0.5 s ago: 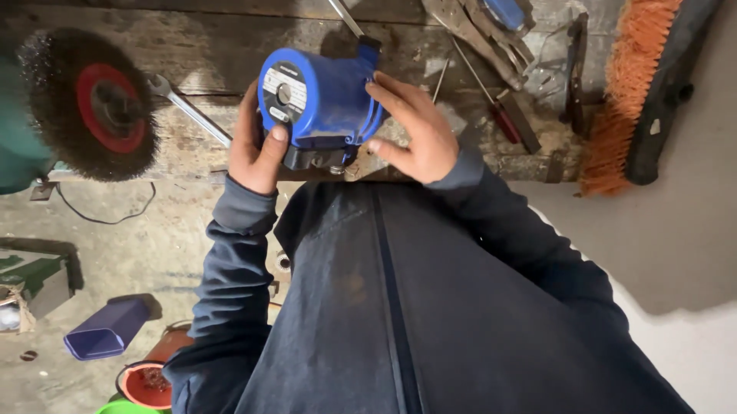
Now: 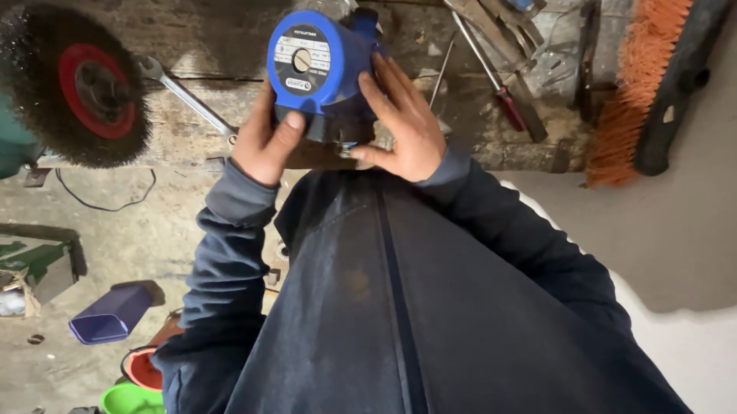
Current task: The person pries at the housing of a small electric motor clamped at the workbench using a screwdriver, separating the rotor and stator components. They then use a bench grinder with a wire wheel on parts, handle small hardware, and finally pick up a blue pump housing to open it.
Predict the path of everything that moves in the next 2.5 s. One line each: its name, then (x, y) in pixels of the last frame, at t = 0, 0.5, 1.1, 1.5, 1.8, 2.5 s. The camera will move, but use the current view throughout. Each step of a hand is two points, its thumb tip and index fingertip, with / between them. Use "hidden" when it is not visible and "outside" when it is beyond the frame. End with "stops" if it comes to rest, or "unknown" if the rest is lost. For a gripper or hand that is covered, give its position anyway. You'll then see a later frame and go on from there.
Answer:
blue pump with black terminal box: (324, 74) (315, 74) (273, 84) (285, 80) (274, 76) (245, 81)
left hand: (296, 115)/(277, 68) (322, 142)/(276, 72) (290, 138)/(245, 65) (284, 134)/(242, 75) (239, 118)/(221, 67) (283, 154)/(202, 84)
right hand: (353, 155)/(364, 77) (334, 104)/(336, 12) (284, 111)/(260, 66) (344, 138)/(330, 80) (317, 109)/(312, 50) (266, 75)/(235, 16)

